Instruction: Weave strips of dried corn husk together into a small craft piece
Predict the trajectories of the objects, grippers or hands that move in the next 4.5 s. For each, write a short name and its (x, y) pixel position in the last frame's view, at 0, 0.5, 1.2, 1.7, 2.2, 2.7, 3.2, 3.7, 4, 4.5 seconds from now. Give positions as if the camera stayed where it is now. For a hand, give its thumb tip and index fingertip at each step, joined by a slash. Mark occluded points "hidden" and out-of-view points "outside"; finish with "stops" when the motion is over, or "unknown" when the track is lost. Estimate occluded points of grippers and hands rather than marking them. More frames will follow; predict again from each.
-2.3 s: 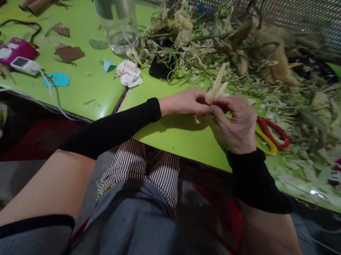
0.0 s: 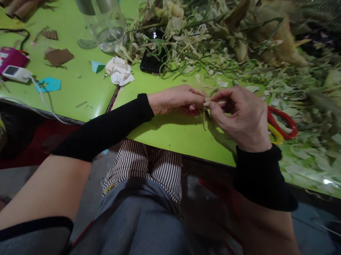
woven corn husk strips: (207, 104) (202, 101) (203, 93) (205, 99) (206, 99) (209, 95) (210, 94) (212, 92) (215, 91) (210, 94)
left hand: (203, 107)/(197, 105) (202, 104)/(204, 103) (204, 99)/(207, 96) (207, 99)/(207, 100) (206, 96)/(207, 96) (212, 95)/(210, 96) (217, 96)/(212, 92) (220, 93)/(212, 93) (218, 94)/(216, 89) (219, 99)/(215, 92)
right hand: (209, 104)/(208, 103) (205, 101)/(206, 102) (204, 98)/(206, 100) (207, 98)/(211, 101) (210, 94)/(205, 96) (213, 89)/(213, 92) (212, 92)/(206, 95) (215, 88)/(213, 89) (225, 86)/(217, 86) (211, 92)/(214, 95)

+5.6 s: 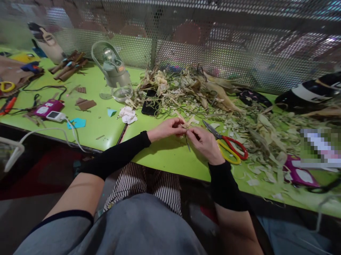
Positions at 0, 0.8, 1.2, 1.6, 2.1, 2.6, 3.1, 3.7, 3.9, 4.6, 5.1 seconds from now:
woven corn husk strips: (186, 126) (185, 122) (182, 122) (185, 125) (185, 128) (189, 138) (188, 126) (190, 128) (190, 127) (184, 123) (182, 125)
left hand: (193, 131)/(185, 127) (189, 123)/(187, 120) (188, 124)/(187, 121) (192, 129)/(188, 127) (192, 130)/(186, 131) (193, 140)/(191, 143) (191, 131)/(192, 131) (186, 133)/(193, 130) (185, 130)/(191, 127) (184, 124)/(181, 130) (183, 128)/(180, 129)
right hand: (186, 131)/(186, 138) (176, 132)/(181, 142) (185, 127)/(184, 139) (192, 122)/(186, 134) (213, 121)/(204, 125) (198, 122)/(195, 130) (180, 134)/(176, 131) (178, 144)/(171, 144) (176, 142)/(170, 142) (185, 130)/(183, 134) (179, 135)/(179, 141)

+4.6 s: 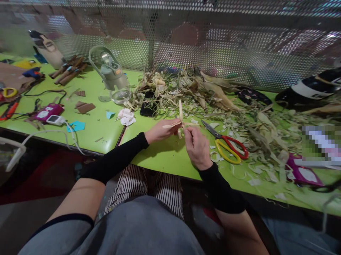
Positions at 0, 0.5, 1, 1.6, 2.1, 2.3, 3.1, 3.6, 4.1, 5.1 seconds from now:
woven corn husk strips: (182, 123) (180, 125) (181, 125) (186, 128) (187, 132) (190, 132) (188, 128) (185, 125) (185, 124) (184, 122)
left hand: (182, 124)/(179, 131) (182, 128)/(179, 129) (184, 129)/(183, 131) (185, 133)/(186, 128) (189, 133)/(187, 133) (189, 132)/(187, 134) (190, 130)/(186, 129) (189, 127)/(185, 125) (189, 127)/(183, 107) (185, 121)/(182, 117)
right hand: (183, 131)/(181, 134) (177, 135)/(178, 141) (187, 125)/(185, 128) (192, 125)/(188, 121) (191, 125)/(192, 131) (195, 124)/(197, 129) (211, 122)/(206, 122) (188, 127)/(188, 128) (187, 130)/(185, 129) (185, 131)/(180, 128)

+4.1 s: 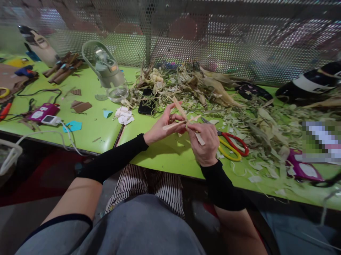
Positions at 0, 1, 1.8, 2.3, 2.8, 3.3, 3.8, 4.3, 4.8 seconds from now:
left hand: (188, 125)/(182, 104) (185, 119)/(182, 115) (180, 123)/(189, 113) (185, 125)/(182, 124) (179, 129)/(190, 118) (184, 118)/(184, 123) (183, 122)/(183, 122) (187, 127)/(184, 129) (180, 125)/(180, 123)
right hand: (186, 128)/(185, 127) (185, 129)/(179, 126) (193, 128)/(190, 127) (181, 131)/(178, 130) (192, 121)/(193, 120) (180, 128)/(179, 127) (178, 131)/(175, 130) (184, 123)/(188, 127) (181, 127)/(183, 125)

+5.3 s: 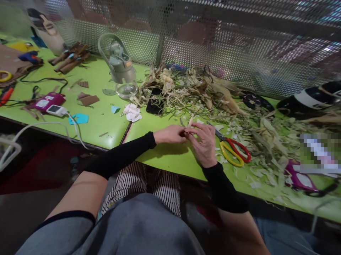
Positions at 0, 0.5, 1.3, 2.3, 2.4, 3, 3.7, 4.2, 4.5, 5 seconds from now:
woven corn husk strips: (188, 127) (191, 126) (193, 126) (192, 125) (192, 125) (191, 124) (193, 124) stops
left hand: (185, 140)/(185, 139) (194, 132)/(192, 135) (196, 130)/(193, 133) (193, 129)/(194, 131) (194, 129)/(195, 131) (192, 120)/(191, 123) (193, 128)/(193, 128) (193, 131)/(196, 129) (197, 136)/(197, 130) (201, 133)/(198, 133)
right hand: (186, 132)/(184, 131) (192, 128)/(196, 124) (193, 127)/(194, 128) (192, 129)/(193, 128) (194, 127)/(194, 127) (193, 131)/(189, 127) (193, 131)/(189, 126) (193, 129)/(193, 126) (193, 129)/(201, 125) (197, 129)/(198, 129)

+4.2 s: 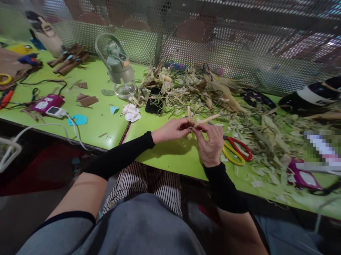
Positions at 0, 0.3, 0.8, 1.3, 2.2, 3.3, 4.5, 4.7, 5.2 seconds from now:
woven corn husk strips: (194, 123) (195, 124) (194, 125) (190, 123) (193, 131) (192, 131) (190, 132) stops
left hand: (193, 130)/(196, 128) (196, 135)/(196, 129) (200, 132)/(198, 132) (191, 132)/(187, 132) (193, 135)/(190, 141) (195, 130)/(191, 135) (191, 134)/(191, 135) (187, 135)/(187, 140) (189, 133)/(187, 138)
right hand: (193, 128)/(192, 125) (192, 128)/(201, 123) (196, 127)/(198, 128) (190, 130)/(186, 128) (195, 129)/(194, 128) (193, 132)/(190, 130) (192, 132)/(190, 133) stops

